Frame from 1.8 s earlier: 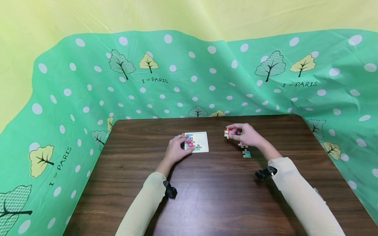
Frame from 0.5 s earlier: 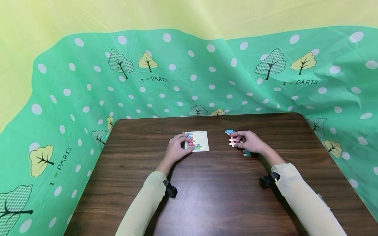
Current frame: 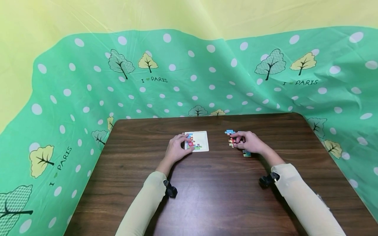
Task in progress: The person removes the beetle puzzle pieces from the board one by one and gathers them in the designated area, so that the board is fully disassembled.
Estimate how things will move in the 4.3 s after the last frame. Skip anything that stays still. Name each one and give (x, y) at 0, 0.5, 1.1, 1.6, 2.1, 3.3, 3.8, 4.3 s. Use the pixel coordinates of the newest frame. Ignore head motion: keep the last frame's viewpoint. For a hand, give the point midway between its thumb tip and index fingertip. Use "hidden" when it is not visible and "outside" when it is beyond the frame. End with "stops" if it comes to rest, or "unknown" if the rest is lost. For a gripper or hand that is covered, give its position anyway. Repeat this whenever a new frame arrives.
right hand: (239, 142) (239, 142) (239, 141) (234, 141) (225, 141) (206, 144) (202, 146) (201, 148)

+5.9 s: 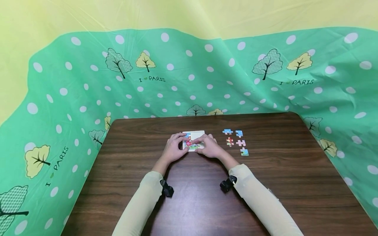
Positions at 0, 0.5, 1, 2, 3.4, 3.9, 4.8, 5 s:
green edge puzzle piece: (194, 147) (194, 147) (195, 146) (196, 145) (208, 141) (217, 140) (231, 150) (231, 151)
right hand: (198, 148) (199, 148) (199, 148) (199, 146) (213, 142) (223, 142) (236, 152) (236, 152)

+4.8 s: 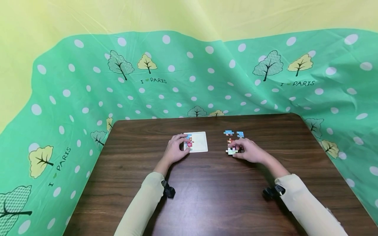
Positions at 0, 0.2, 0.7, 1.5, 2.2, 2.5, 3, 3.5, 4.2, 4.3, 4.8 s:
right hand: (237, 152) (237, 153) (237, 154) (236, 153) (230, 147) (222, 144) (212, 141) (204, 137) (199, 138) stops

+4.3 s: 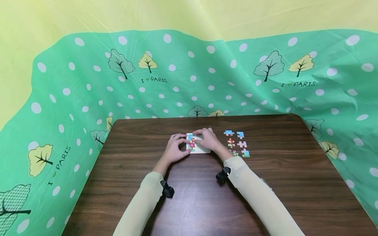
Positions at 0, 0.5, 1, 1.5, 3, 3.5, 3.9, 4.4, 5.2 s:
blue corner puzzle piece: (191, 138) (191, 138) (191, 138) (190, 137) (190, 136) (192, 134) (194, 133) (199, 131) (208, 130)
right hand: (199, 138) (198, 138) (199, 137) (198, 137) (197, 137) (199, 134) (201, 133) (207, 131) (216, 130)

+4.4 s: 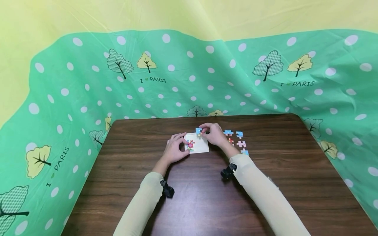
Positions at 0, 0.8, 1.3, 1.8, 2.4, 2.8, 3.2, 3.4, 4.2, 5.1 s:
blue corner puzzle piece: (198, 131) (208, 130) (214, 132) stops
right hand: (206, 131) (215, 130) (222, 131) (223, 132) (223, 132) (221, 131) (214, 133) (211, 133) (198, 138) (195, 140)

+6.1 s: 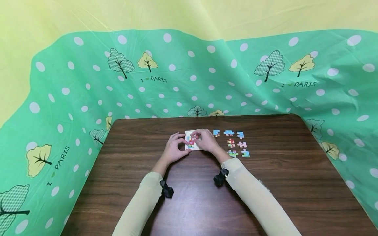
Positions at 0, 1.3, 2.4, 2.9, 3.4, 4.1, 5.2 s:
red and blue puzzle piece: (191, 140) (204, 138) (217, 140) (218, 142) (218, 142) hidden (219, 143)
right hand: (199, 139) (211, 138) (226, 140) (226, 143) (226, 142) (216, 142) (197, 142)

